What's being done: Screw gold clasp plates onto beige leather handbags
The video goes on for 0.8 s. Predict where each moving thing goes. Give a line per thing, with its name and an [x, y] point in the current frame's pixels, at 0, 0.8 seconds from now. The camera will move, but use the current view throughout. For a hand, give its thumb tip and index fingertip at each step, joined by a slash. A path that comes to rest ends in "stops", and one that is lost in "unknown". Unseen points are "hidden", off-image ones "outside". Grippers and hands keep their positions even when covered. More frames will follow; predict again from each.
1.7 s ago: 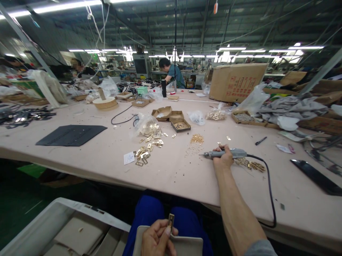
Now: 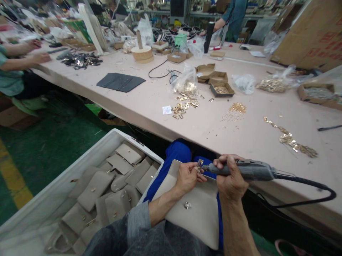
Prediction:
grey electric screwdriver: [243, 170] [224, 164]
right hand: [230, 158]/[229, 161] [202, 162]/[207, 161]

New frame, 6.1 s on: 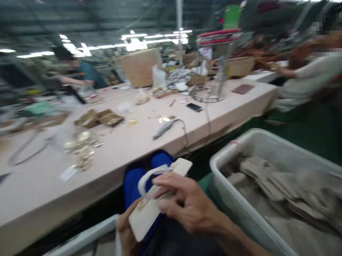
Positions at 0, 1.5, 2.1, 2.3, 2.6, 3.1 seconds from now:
beige leather handbag: [159, 199] [133, 209] [134, 209] [135, 212] [130, 208] [123, 199]
left hand: [150, 210]/[146, 202] [126, 188]/[124, 182] [119, 186]/[121, 185] [74, 191]/[67, 190] [110, 181]/[115, 183] [126, 181]/[128, 182]
right hand: [154, 210]/[150, 189] [129, 181]/[127, 185] [131, 181]/[129, 184] stops

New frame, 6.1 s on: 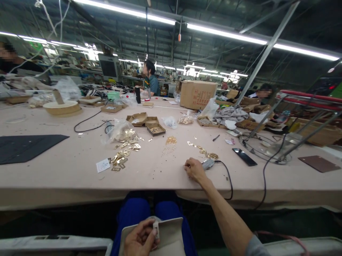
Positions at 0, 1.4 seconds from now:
beige leather handbag: [163, 240] outside
right hand: [189, 165]/[188, 166] [158, 225]/[158, 225]

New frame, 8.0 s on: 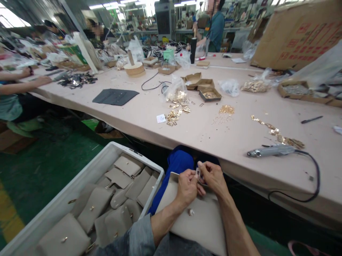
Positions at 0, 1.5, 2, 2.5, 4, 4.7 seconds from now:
gold clasp backing plate: hidden hidden [177, 123] [185, 127] [198, 174] [198, 174]
right hand: [199, 165]/[201, 175] [171, 126]/[172, 127] [176, 125]/[175, 123] [186, 124]/[186, 122] [200, 169]/[199, 169] [201, 172]/[198, 168]

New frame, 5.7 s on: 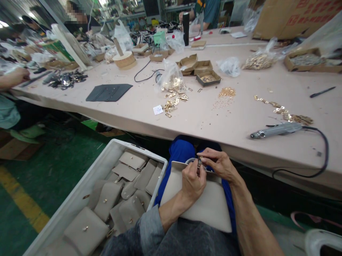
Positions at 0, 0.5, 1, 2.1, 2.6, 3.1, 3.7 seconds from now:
beige leather handbag: [200, 201] [201, 201] [202, 201] [202, 200] [200, 200] [195, 191] [199, 180]
left hand: [201, 166]/[204, 162] [201, 165]/[203, 162] [201, 166]/[201, 160] [201, 165]/[202, 159] [203, 161]/[203, 163] [202, 159]/[203, 165] [201, 159]/[202, 166]
right hand: [202, 160]/[197, 155] [202, 161]/[197, 155] [203, 163]/[197, 156] [203, 161]/[198, 156] [203, 160]/[198, 156] [226, 144]/[225, 139] unknown

